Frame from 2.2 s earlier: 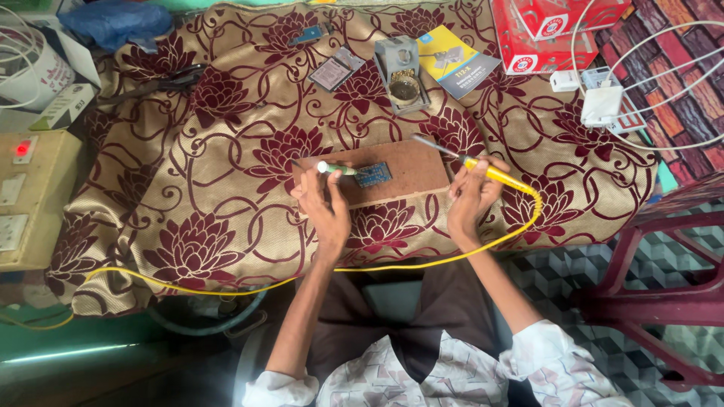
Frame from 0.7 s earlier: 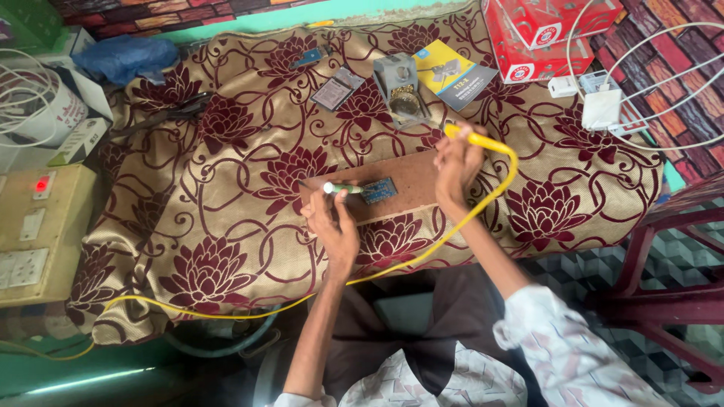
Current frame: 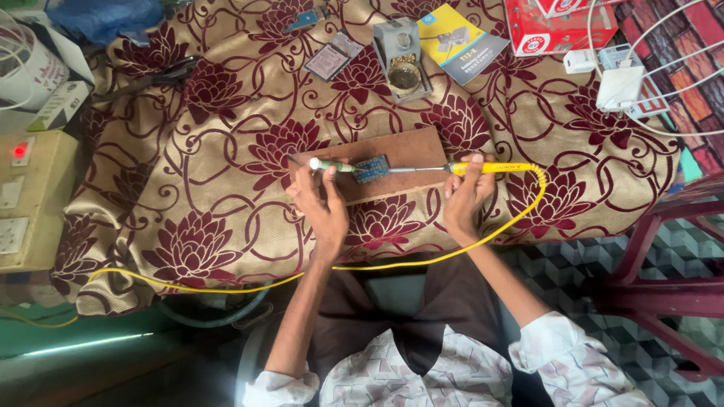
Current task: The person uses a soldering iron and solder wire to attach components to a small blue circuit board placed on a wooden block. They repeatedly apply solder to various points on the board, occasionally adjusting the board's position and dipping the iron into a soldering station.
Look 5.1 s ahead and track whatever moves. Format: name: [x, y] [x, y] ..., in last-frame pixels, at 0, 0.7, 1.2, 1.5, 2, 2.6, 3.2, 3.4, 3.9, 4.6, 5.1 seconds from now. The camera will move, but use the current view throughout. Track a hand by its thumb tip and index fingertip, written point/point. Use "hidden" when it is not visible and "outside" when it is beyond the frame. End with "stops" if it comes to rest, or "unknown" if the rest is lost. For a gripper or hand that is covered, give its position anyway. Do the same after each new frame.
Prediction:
yellow soldering iron: [475, 168] [478, 165] [472, 166] [469, 165] [469, 165] [466, 164] [438, 193] [435, 182] [387, 173] [366, 175] [366, 179]
green screwdriver with white cap: [331, 166] [332, 164] [333, 163] [332, 161] [316, 166] [297, 146] stops
dark blue smartphone: hidden hidden hidden hidden [594, 131] [594, 131] [594, 131] [594, 131] [585, 132] [580, 149] [587, 142]
left hand: [330, 167]/[327, 165] [333, 166]/[332, 164] [329, 168]/[323, 163] [323, 170]/[306, 157] [312, 164]/[311, 145] [285, 172]/[301, 136] [409, 209]/[428, 193] [418, 208]/[445, 179] [385, 202]/[391, 167] [360, 204]/[366, 172] [353, 198]/[367, 174]
right hand: [479, 156]/[465, 164] [482, 153]/[470, 161] [472, 154]/[465, 161] [470, 156]/[465, 161] [475, 156]/[466, 157] [461, 160]/[460, 155] [431, 181]/[429, 171] [428, 182]/[430, 158] [545, 152]/[608, 140] [568, 183]/[586, 144] [627, 161]/[637, 153]

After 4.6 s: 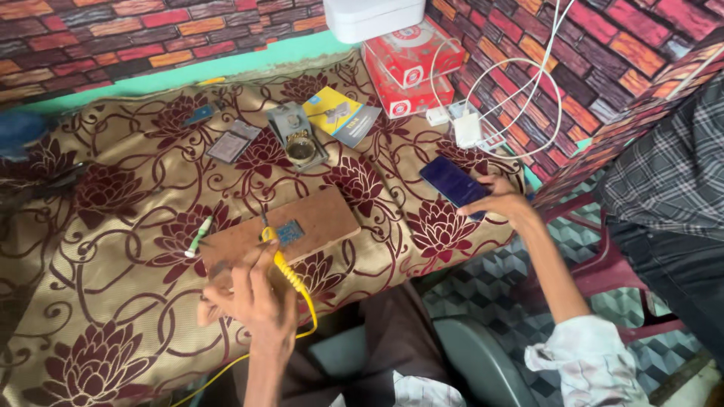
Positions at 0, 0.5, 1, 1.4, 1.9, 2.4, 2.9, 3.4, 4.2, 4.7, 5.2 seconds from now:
yellow soldering iron: [275, 249] [276, 252] [285, 255] [280, 245] [267, 253] [286, 246] [311, 240] [343, 235] [375, 199] [368, 201] [339, 166]
dark blue smartphone: [456, 187] [461, 179] [451, 159] [431, 112] [418, 94] [411, 98] stops
left hand: [276, 277]/[273, 245] [268, 272]/[275, 247] [276, 277]/[282, 252] [283, 282]/[277, 246] [256, 277]/[262, 250] [276, 260]/[284, 240] [317, 280]/[320, 242] [363, 270]/[366, 243] [282, 278]/[252, 241] [283, 274]/[249, 219] [204, 261]/[175, 255]
right hand: [459, 214]/[463, 180] [496, 187]/[501, 180] [496, 155]/[486, 144] [444, 78]/[432, 75] [412, 56]/[399, 55] [409, 75]/[437, 66] [374, 222]/[389, 201] [338, 242]/[348, 225] [374, 205]/[372, 190] [369, 205]/[369, 192] [333, 165]/[330, 152]

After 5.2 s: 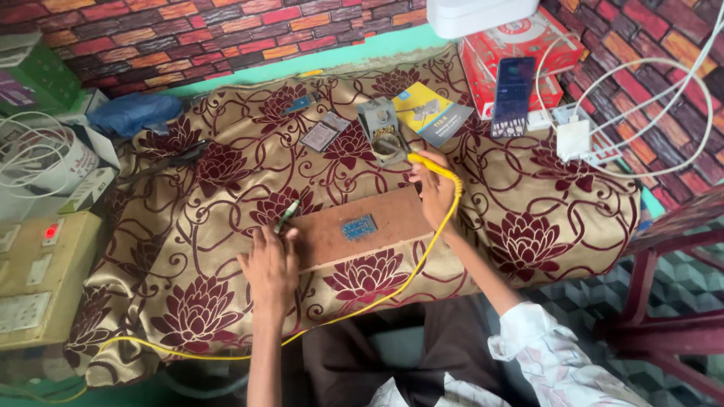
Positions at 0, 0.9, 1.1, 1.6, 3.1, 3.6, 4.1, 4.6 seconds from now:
yellow soldering iron: [425, 163] [450, 190] [443, 194] [454, 198] [451, 221] stops
green screwdriver with white cap: [287, 215] [271, 213] [275, 207] [313, 225] [318, 235] stops
left hand: [291, 237]/[268, 228] [266, 216]/[260, 232] [265, 216]/[269, 223] [300, 222]/[317, 217] [315, 236]/[326, 233] stops
right hand: [420, 162]/[418, 148] [450, 191]/[447, 176] [439, 199]/[439, 184] [459, 194]/[448, 190] [451, 211]/[443, 218] [454, 207]/[446, 214] [457, 210]/[451, 212] [453, 214]/[449, 211]

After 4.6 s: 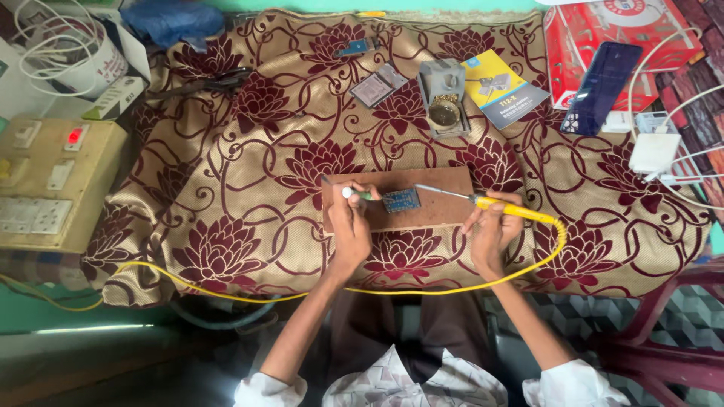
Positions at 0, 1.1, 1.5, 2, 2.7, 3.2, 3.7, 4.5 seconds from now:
yellow soldering iron: [496, 206] [482, 204] [483, 209] [492, 215] [484, 218] [484, 218] [481, 222] [493, 211]
green screwdriver with white cap: [360, 194] [343, 187] [347, 191] [348, 191] [351, 194] [354, 193] [357, 194] [361, 192]
left hand: [354, 194]/[360, 191] [331, 185]/[345, 183] [336, 188]/[347, 183] [337, 190]/[349, 185] [343, 192]/[352, 189] [347, 192]/[355, 189] [349, 190]/[357, 187] [352, 188]/[361, 187]
right hand: [494, 200]/[489, 196] [485, 197]/[476, 195] [485, 202]/[478, 200] [501, 207]/[485, 205] [485, 206]/[476, 213] [486, 205]/[478, 214] [483, 211]/[478, 218] [497, 197]/[485, 207]

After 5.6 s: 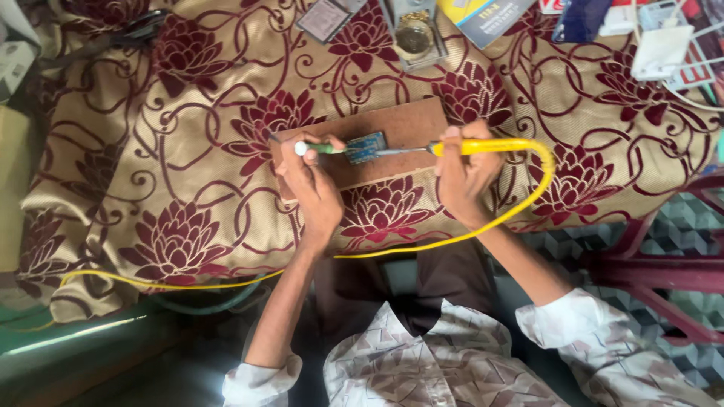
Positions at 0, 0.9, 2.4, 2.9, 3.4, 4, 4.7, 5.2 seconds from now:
yellow soldering iron: [458, 147] [475, 51] [471, 144] [482, 143] [478, 145] [461, 146] [459, 143] [460, 150]
right hand: [449, 133]/[450, 146] [470, 39]/[468, 38] [480, 130]/[466, 139] [488, 128]/[476, 140] [481, 129]/[473, 140] [467, 133]/[456, 140] [464, 128]/[452, 137] [459, 136]/[453, 140]

